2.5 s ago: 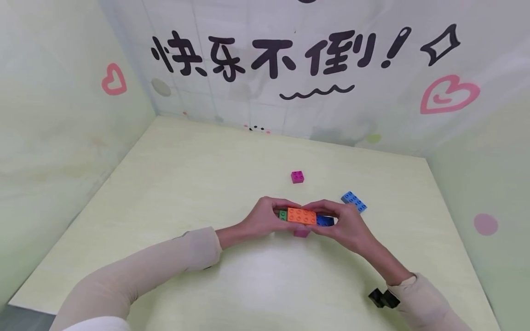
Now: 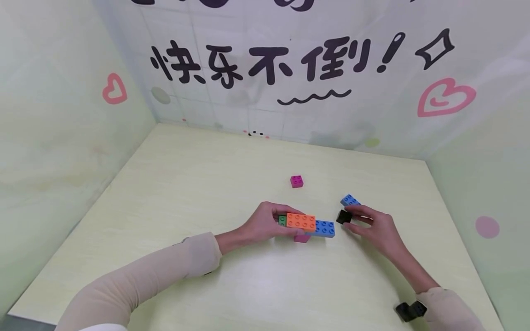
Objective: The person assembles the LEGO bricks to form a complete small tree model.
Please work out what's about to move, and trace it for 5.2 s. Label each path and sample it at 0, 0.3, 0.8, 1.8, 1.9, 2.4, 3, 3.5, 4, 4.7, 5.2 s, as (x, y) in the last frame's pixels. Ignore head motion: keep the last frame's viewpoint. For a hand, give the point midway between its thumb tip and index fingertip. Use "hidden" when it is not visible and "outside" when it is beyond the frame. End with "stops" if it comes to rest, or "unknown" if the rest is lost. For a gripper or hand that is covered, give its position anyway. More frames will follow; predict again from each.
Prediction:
small black LEGO brick: (344, 217) (344, 217) (339, 214) (323, 222) stops
right hand: (349, 218) (348, 219) (347, 217) (326, 226) (325, 226) (322, 226) (321, 226) (322, 225) (362, 204) (360, 209) (353, 203)

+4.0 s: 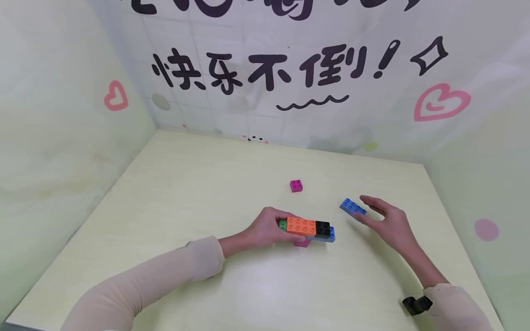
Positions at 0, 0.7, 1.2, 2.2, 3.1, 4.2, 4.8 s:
long orange LEGO brick: (301, 226) (302, 227) (302, 226) (296, 226) (293, 225) (293, 221) (292, 221)
long blue LEGO brick: (353, 208) (352, 208) (341, 201) (311, 222) (310, 223) stops
left hand: (304, 234) (304, 234) (304, 234) (303, 233) (303, 233) (307, 222) (306, 219)
right hand: (361, 207) (359, 212) (352, 206) (323, 223) (318, 226) stops

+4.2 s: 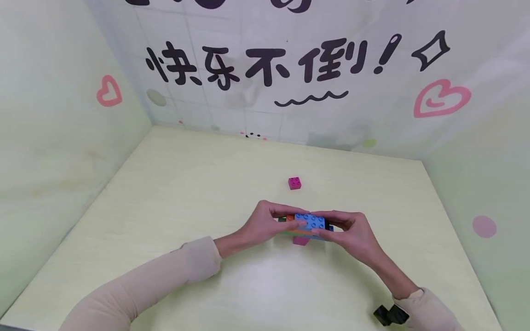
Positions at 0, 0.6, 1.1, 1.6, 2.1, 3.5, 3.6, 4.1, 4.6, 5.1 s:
small magenta LEGO brick: (294, 183) (294, 183) (294, 183) (297, 183) (297, 183) (312, 211) (312, 213) (313, 220) stops
left hand: (306, 221) (305, 218) (297, 178) (298, 178) (298, 181) (315, 212) (315, 214) (318, 225) stops

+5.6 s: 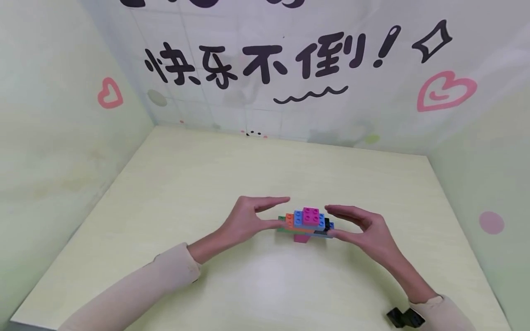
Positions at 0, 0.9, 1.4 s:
LEGO tree base (green and blue bricks on magenta trunk): (305, 234) (309, 210) (304, 214)
long orange LEGO brick: (291, 222) (303, 198) (299, 203)
small black LEGO brick: (326, 224) (324, 203) (317, 206)
long blue LEGO brick: (308, 222) (311, 191) (304, 197)
small magenta LEGO brick: (311, 216) (312, 183) (304, 190)
left hand: (290, 215) (288, 203) (285, 212)
right hand: (333, 222) (338, 212) (330, 213)

